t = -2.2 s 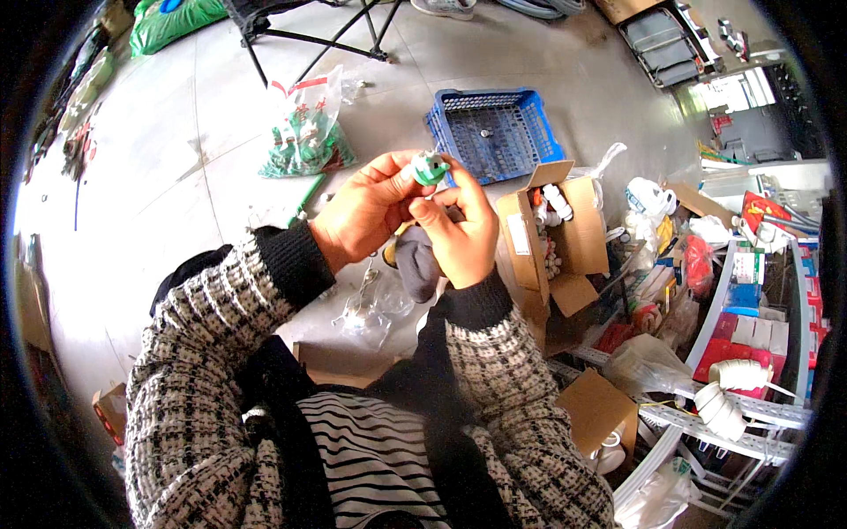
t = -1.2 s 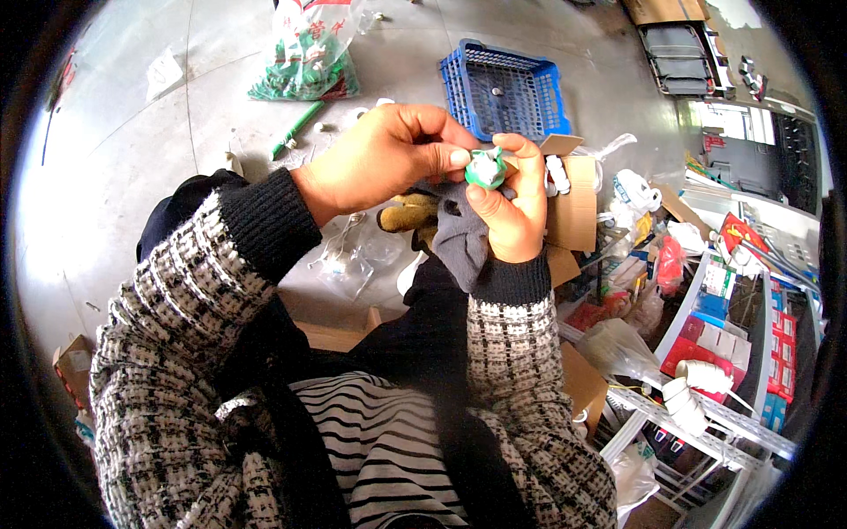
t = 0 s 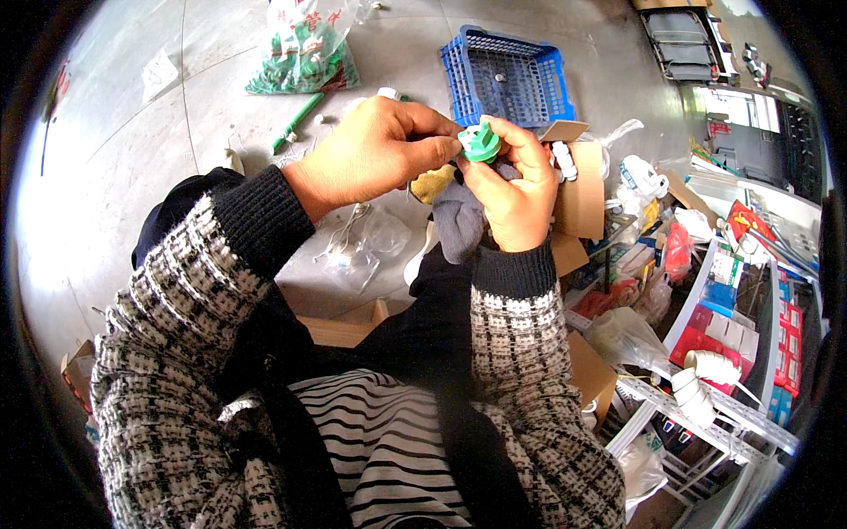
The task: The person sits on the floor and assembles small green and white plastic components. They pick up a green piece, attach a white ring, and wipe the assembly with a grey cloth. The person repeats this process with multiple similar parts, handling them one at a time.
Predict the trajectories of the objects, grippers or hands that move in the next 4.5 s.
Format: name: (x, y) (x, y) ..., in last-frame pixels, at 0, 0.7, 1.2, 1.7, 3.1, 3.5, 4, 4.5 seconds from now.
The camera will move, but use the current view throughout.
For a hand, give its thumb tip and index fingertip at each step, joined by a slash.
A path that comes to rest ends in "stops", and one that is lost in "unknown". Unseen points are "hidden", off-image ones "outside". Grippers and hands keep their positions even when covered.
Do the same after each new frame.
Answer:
green plastic threaded pipe plug: (480, 143) (473, 150) (478, 157) (473, 155) (484, 146) (479, 147) (480, 141) (459, 144)
left hand: (454, 148)/(459, 143) (445, 161)/(438, 141) (436, 142)/(431, 137) (449, 165)/(442, 178) (456, 149)/(472, 125) (436, 99)/(434, 117) (459, 149)/(456, 150) (439, 142)/(451, 143)
right hand: (466, 162)/(482, 123) (469, 169)/(478, 129) (469, 176)/(483, 141) (462, 174)/(478, 132) (479, 164)/(487, 121) (492, 163)/(475, 126) (484, 158)/(486, 119) (461, 160)/(461, 123)

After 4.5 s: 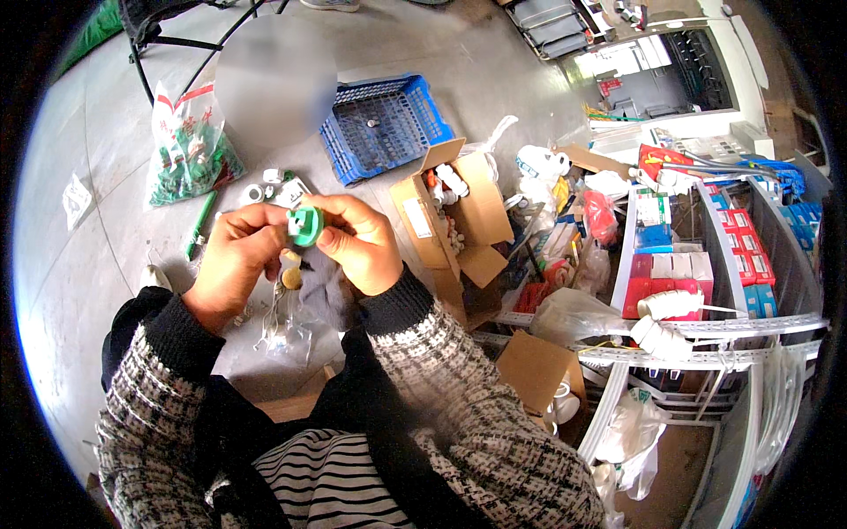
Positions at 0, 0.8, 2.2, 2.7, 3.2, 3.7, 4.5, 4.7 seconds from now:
grey and yellow cloth: (324, 288) (309, 285) (309, 287) (309, 289) (312, 287) (317, 295) (311, 294) (308, 295)
left hand: (288, 230)/(299, 225) (290, 230)/(293, 205) (285, 231)/(290, 206) (284, 243)/(289, 223) (290, 246)/(294, 224) (292, 243)/(291, 227) (286, 234)/(288, 214) (283, 227)/(284, 208)
right hand: (308, 240)/(302, 206) (322, 233)/(310, 186) (321, 229)/(308, 188) (316, 232)/(308, 201) (326, 222)/(308, 199) (327, 213)/(307, 204) (331, 195)/(308, 208) (325, 198)/(307, 209)

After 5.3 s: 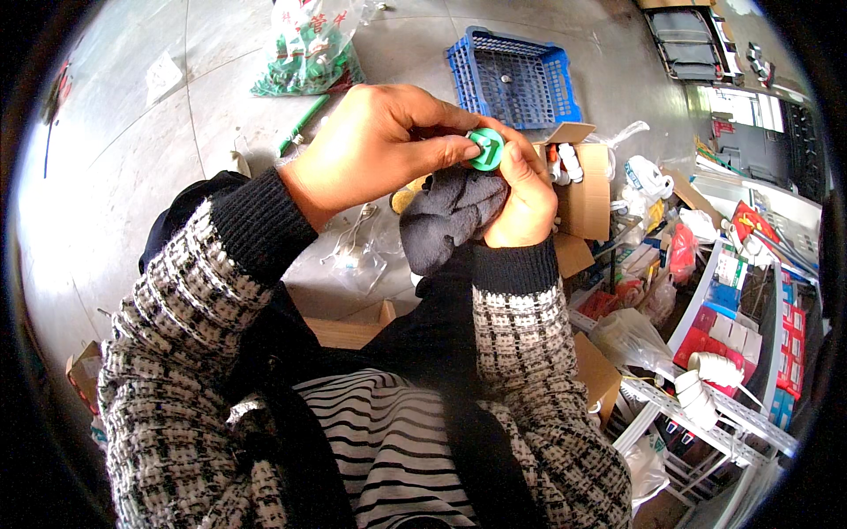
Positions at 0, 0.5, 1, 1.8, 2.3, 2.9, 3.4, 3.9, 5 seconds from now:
green plastic threaded pipe plug: (486, 148) (473, 153) (481, 153) (476, 165) (486, 154) (476, 152) (484, 147) (482, 152) (464, 148)
grey and yellow cloth: (450, 216) (441, 222) (446, 216) (434, 209) (445, 202) (438, 201) (438, 198) (432, 212) (439, 207)
left hand: (464, 153)/(470, 129) (455, 164)/(455, 147) (467, 147)/(469, 131) (448, 127)/(452, 123) (463, 145)/(458, 151) (455, 157)/(447, 167) (436, 123)/(436, 136) (460, 153)/(471, 128) (445, 151)/(444, 145)
right hand: (519, 142)/(479, 119) (495, 141)/(465, 128) (516, 144)/(474, 127) (502, 154)/(465, 129) (504, 162)/(492, 129) (469, 163)/(483, 133) (493, 162)/(498, 126) (496, 164)/(495, 121) (474, 162)/(474, 125)

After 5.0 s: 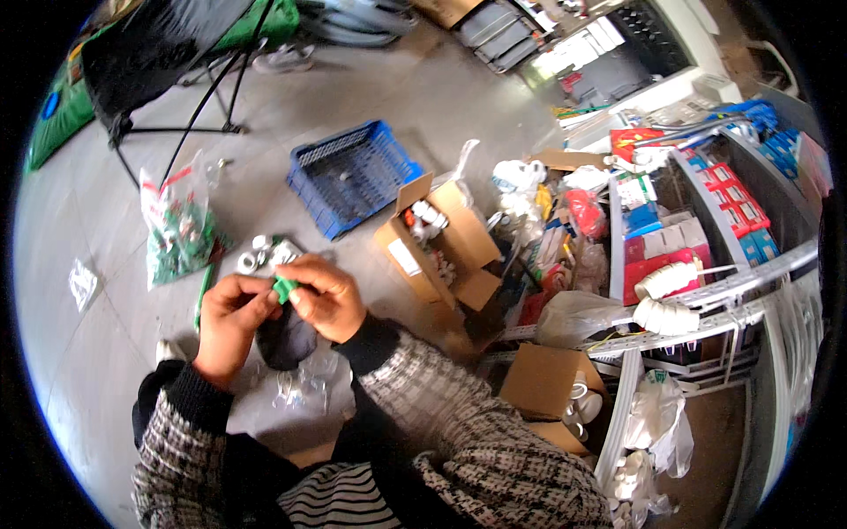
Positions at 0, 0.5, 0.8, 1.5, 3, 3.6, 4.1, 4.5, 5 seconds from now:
green plastic threaded pipe plug: (285, 288) (300, 279) (300, 280) (298, 275) (301, 278) (314, 274) (291, 274) (286, 288) (255, 263)
left hand: (273, 297)/(272, 292) (281, 297)/(285, 280) (285, 293)/(287, 281) (279, 293)/(272, 278) (284, 303)/(281, 290) (274, 300)/(268, 290) (253, 284)/(253, 264) (282, 308)/(281, 270) (248, 281)/(252, 245)
right hand: (295, 294)/(282, 269) (311, 287)/(299, 258) (311, 286)/(300, 260) (309, 284)/(308, 243) (308, 289)/(312, 241) (321, 283)/(321, 234) (289, 279)/(292, 248) (299, 271)/(289, 257) (293, 292)/(270, 297)

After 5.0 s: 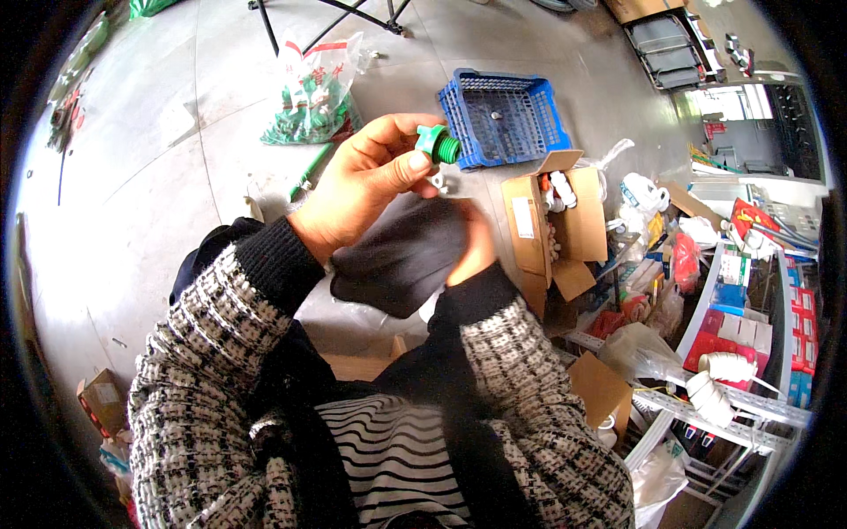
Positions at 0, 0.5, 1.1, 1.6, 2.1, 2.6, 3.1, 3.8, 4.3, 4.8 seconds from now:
green plastic threaded pipe plug: (438, 145) (437, 166) (441, 190) (457, 191) (455, 190) (518, 170) (524, 173) (461, 155) (463, 148) (466, 139)
grey and yellow cloth: (404, 254) (473, 204) (454, 218) (465, 226) (460, 220) (482, 197) (476, 176) (475, 179) (485, 173) (464, 171)
left hand: (425, 160)/(439, 126) (435, 193)/(436, 149) (449, 214)/(447, 177) (446, 193)/(456, 173) (457, 211)/(457, 175) (447, 161)/(432, 142) (400, 112)/(432, 124) (441, 183)/(466, 165) (434, 152)/(437, 149) (427, 143)/(440, 131)
right hand: (439, 197)/(413, 192) (423, 195)/(442, 163) (472, 180)/(457, 168) (435, 188)/(444, 168) (444, 186)/(447, 165) (455, 180)/(463, 144) (543, 153)/(496, 129) (484, 158)/(467, 142) (471, 158)/(470, 135) (463, 128)/(449, 130)

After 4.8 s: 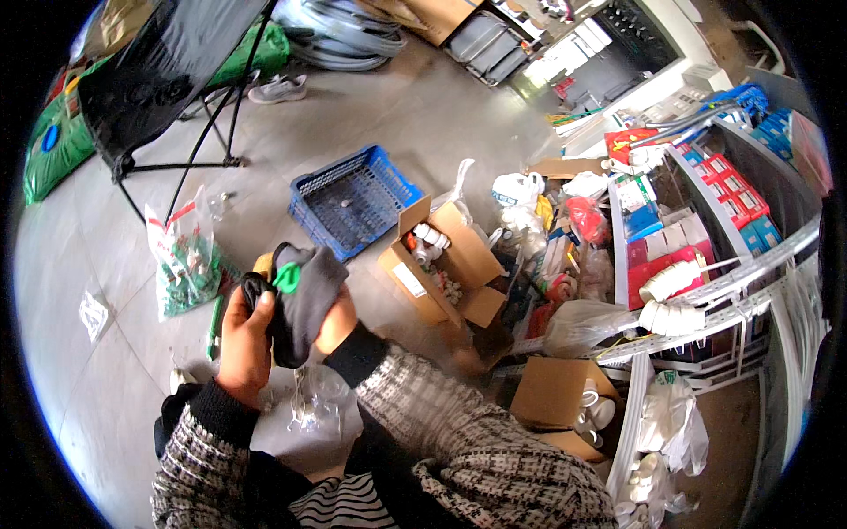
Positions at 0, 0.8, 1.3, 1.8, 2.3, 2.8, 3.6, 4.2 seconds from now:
green plastic threaded pipe plug: (287, 278) (312, 267) (319, 271) (325, 275) (331, 279) (302, 288) (294, 307) (297, 301)
grey and yellow cloth: (299, 302) (309, 295) (316, 309) (312, 312) (313, 309) (320, 297) (313, 303) (316, 306)
left hand: (264, 292)/(272, 276) (283, 298)/(293, 279) (286, 306)/(284, 290) (296, 309)/(286, 306) (264, 286)/(265, 268) (306, 312)/(297, 283) (293, 321)/(289, 292) (300, 318)/(298, 291)
right hand: (280, 272)/(273, 276) (334, 252)/(301, 257) (303, 274)/(291, 277) (315, 265)/(292, 279) (294, 295)/(301, 284) (288, 288)/(296, 276) (304, 296)/(301, 293) (307, 308)/(304, 289)

